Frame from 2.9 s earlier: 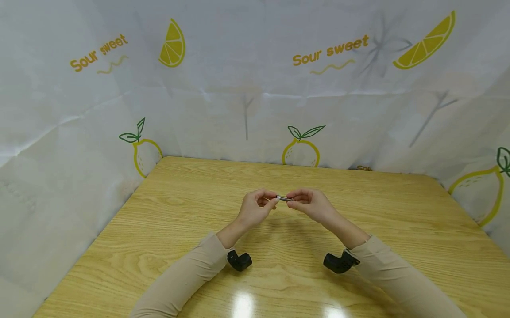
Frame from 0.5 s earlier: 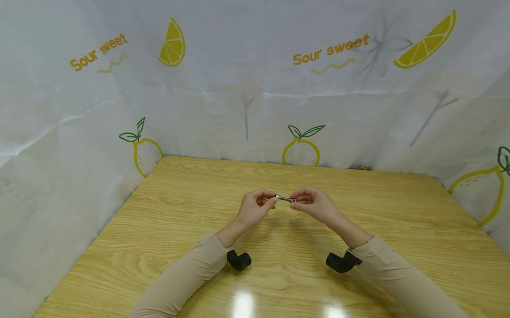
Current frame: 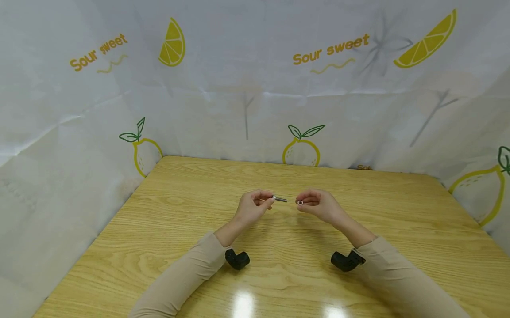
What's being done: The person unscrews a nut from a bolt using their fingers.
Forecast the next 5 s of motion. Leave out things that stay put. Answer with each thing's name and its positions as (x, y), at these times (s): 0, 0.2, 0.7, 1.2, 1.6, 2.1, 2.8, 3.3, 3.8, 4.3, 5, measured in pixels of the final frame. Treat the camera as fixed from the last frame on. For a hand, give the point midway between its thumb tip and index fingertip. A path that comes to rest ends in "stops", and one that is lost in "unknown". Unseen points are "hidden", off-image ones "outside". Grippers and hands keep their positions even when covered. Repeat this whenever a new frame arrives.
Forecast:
silver metal bolt: (280, 199) (279, 200) (277, 203) (277, 207) (276, 207) (275, 209) (274, 213) (272, 216) stops
small silver hex nut: (300, 202) (302, 204) (305, 211) (306, 214) stops
left hand: (280, 199) (280, 200) (279, 203) (279, 206) (278, 207) (277, 208) (276, 211) (274, 216) stops
right hand: (303, 204) (306, 207) (309, 214) (311, 217) stops

